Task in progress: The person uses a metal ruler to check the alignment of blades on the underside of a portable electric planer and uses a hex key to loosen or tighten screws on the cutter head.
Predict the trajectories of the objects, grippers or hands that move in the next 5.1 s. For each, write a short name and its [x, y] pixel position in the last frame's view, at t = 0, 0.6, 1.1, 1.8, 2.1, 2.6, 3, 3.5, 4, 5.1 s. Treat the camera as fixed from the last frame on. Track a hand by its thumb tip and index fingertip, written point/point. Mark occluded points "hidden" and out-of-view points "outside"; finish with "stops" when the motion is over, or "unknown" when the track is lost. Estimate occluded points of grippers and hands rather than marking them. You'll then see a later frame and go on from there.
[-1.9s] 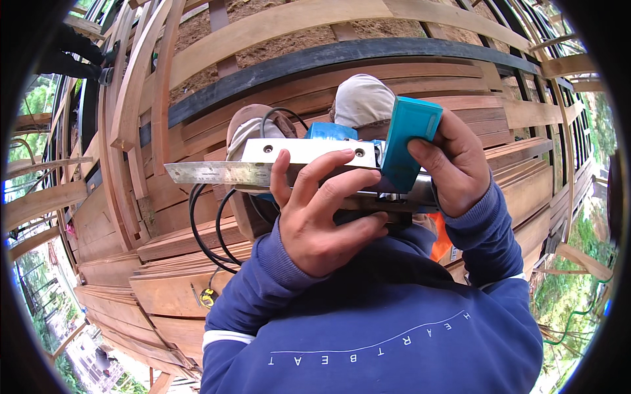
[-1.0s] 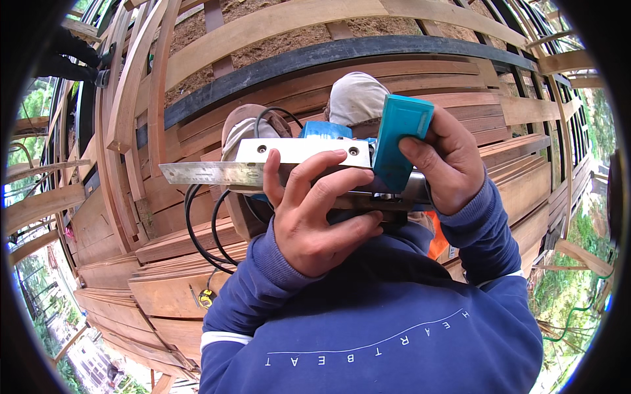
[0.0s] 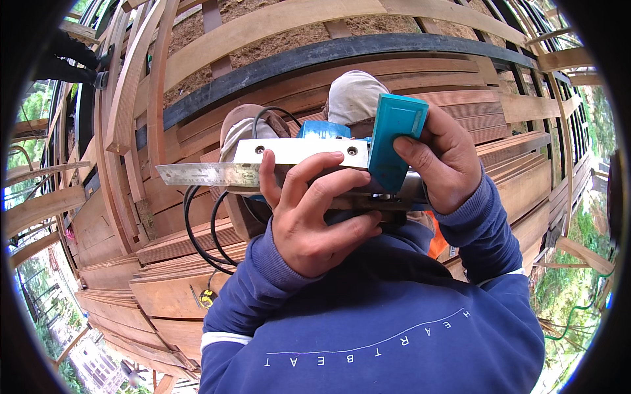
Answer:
steel try square with teal handle: [388, 165] [389, 167] [389, 169] [388, 170] [387, 170] [394, 118] [385, 122] stops
right hand: [398, 141]/[386, 117] [400, 142]/[386, 115] [400, 145]/[387, 117] [399, 145]/[385, 119] [398, 145]/[384, 119] [408, 96]/[398, 75] [393, 98]/[380, 76] [387, 97]/[377, 81] stops

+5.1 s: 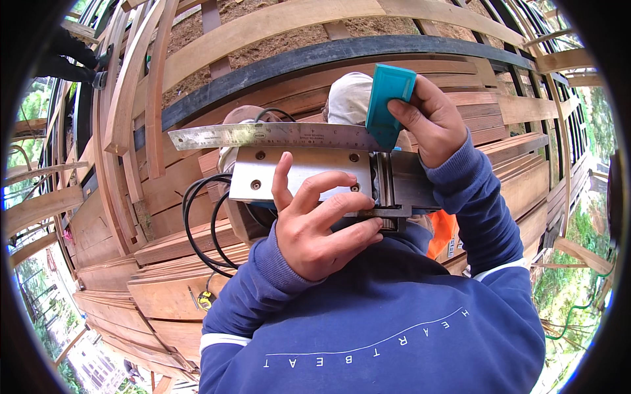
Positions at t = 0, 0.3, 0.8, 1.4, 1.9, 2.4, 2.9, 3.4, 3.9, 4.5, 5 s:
steel try square with teal handle: [383, 127] [383, 127] [385, 133] [384, 134] [383, 133] [386, 138] [384, 139] [385, 140] [386, 143] stops
right hand: [390, 100]/[379, 86] [390, 101]/[380, 87] [394, 106]/[382, 89] [393, 107]/[380, 89] [392, 107]/[380, 88] [396, 110]/[383, 93] [394, 113]/[382, 94] [394, 114]/[381, 95] [396, 118]/[384, 98] [396, 121]/[384, 99] [397, 123]/[387, 104]

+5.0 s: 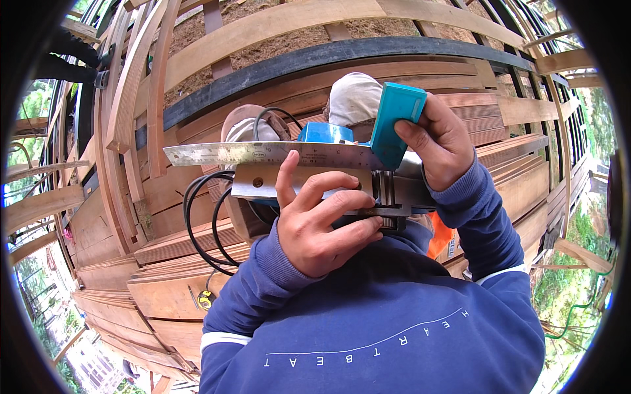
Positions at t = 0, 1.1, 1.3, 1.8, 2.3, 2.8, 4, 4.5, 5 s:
steel try square with teal handle: [388, 146] [388, 151] [389, 151] [390, 151] [391, 156] [391, 157] [390, 166] stops
right hand: [398, 123]/[388, 104] [399, 130]/[390, 110] [399, 130]/[390, 111] [400, 131]/[391, 111] [402, 137]/[392, 112] [400, 138]/[392, 113] [402, 146]/[392, 120] stops

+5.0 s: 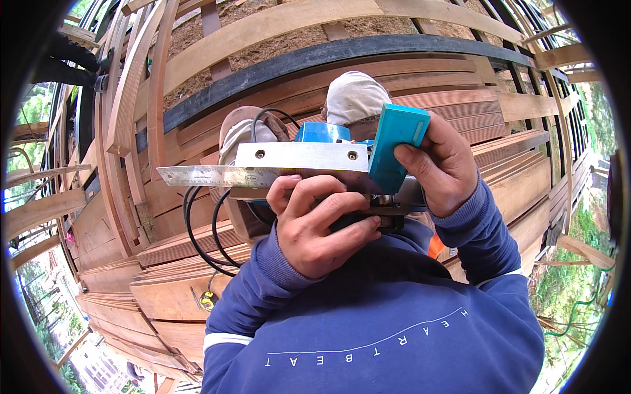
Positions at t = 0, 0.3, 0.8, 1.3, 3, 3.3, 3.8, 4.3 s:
steel try square with teal handle: [387, 167] [388, 168] [388, 165] [391, 121] [382, 126] stops
right hand: [398, 149]/[386, 123] [398, 149]/[387, 123] [400, 141]/[389, 119] [403, 97]/[394, 81] [390, 99]/[378, 85] [388, 99]/[379, 85] [391, 100]/[379, 84] [390, 104]/[380, 87]

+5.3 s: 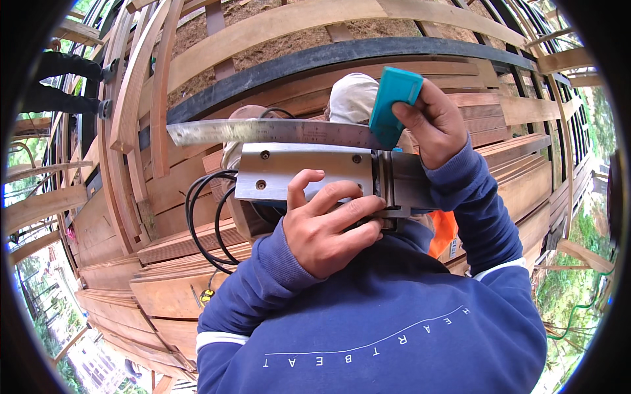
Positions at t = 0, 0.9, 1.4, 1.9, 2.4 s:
steel try square with teal handle: [386, 126] [389, 171] [387, 170] stops
blue electric planer with silver base: [335, 173] [333, 164] [332, 161] [327, 154] [327, 152]
left hand: [370, 232]/[367, 232] [362, 233]/[378, 224] [361, 231]/[373, 223] [365, 222]/[373, 219] [364, 222]/[370, 219]
right hand: [395, 104]/[385, 87] [402, 152]/[392, 126] [398, 147]/[388, 122] [394, 141]/[382, 117] [392, 140]/[379, 117]

